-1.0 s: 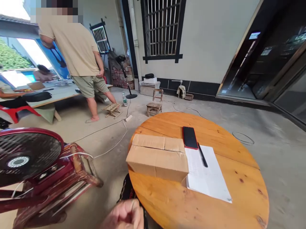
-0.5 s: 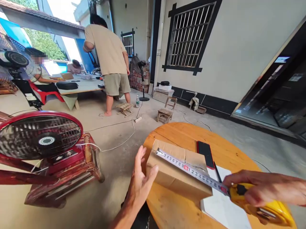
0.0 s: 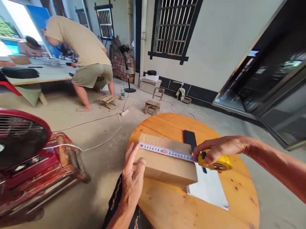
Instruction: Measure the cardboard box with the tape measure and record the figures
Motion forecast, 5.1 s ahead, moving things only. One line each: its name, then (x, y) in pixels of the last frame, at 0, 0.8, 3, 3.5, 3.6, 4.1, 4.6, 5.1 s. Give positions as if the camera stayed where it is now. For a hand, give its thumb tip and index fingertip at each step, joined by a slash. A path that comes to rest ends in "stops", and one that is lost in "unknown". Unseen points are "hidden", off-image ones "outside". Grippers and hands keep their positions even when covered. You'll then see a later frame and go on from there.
brown cardboard box: (165, 162) (167, 161) (164, 152) (161, 138) (163, 137) (166, 145) stops
yellow tape measure: hidden (218, 163) hidden hidden hidden (193, 203) (189, 195) (191, 200)
left hand: (142, 157)/(139, 144) (143, 157)/(139, 146) (152, 153)/(148, 143) (160, 126)/(161, 122) (159, 128)/(162, 123) (155, 153)/(150, 139) (153, 153)/(154, 143) (153, 152)/(151, 140)

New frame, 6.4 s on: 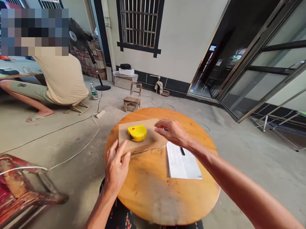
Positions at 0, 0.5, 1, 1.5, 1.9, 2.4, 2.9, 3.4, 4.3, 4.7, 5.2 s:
black pen: (182, 151) (182, 151) (184, 143) (237, 164) (260, 167) (225, 157) (209, 159) (206, 161) stops
left hand: (129, 152)/(128, 142) (185, 182)/(194, 176) (182, 183)/(187, 179) (186, 185)/(188, 177) (190, 181)/(194, 178) (188, 176)/(191, 173) (188, 177)/(190, 172) (187, 178)/(189, 174) (187, 176)/(189, 171) stops
right hand: (149, 130)/(148, 127) (189, 171)/(185, 175) (185, 149)/(182, 144) (224, 172)/(224, 169) (246, 168)/(240, 166) (214, 160)/(206, 158) (196, 163)/(195, 167) (194, 163)/(191, 165) stops

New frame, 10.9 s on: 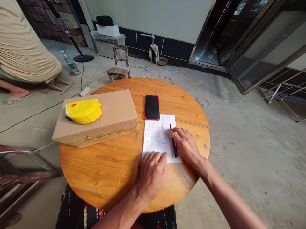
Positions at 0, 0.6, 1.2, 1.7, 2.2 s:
yellow tape measure: (84, 111) (84, 111) (84, 111) (91, 92) hidden
black pen: (174, 141) (167, 141) (167, 141) (167, 141) hidden
left hand: (163, 160)/(168, 155) (138, 183)/(146, 172) (108, 180)/(116, 167) (79, 176)/(80, 160) (53, 141)/(50, 122)
right hand: (178, 138)/(167, 133) (197, 156)/(190, 153) (132, 130)/(129, 120) (64, 105)/(86, 94) unknown

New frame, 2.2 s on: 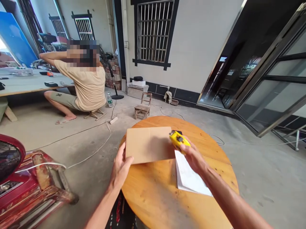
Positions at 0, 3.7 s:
brown cardboard box: (150, 145) (160, 162)
left hand: (133, 155)/(129, 142) (131, 160)/(129, 149)

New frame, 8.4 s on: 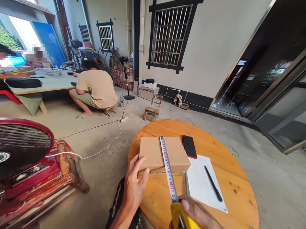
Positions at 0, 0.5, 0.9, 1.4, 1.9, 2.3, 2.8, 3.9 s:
yellow tape measure: hidden hidden hidden (163, 153) (159, 146) stops
black pen: (213, 183) (213, 183) (213, 183) (213, 183) (213, 183) (213, 178) (233, 188) (265, 208)
left hand: (144, 168)/(145, 159) (133, 161)/(130, 150) (136, 164)/(130, 159) (142, 171)/(142, 162) (146, 158)/(143, 149) (217, 211)/(227, 205) (239, 201)/(257, 200) (212, 203)/(217, 199)

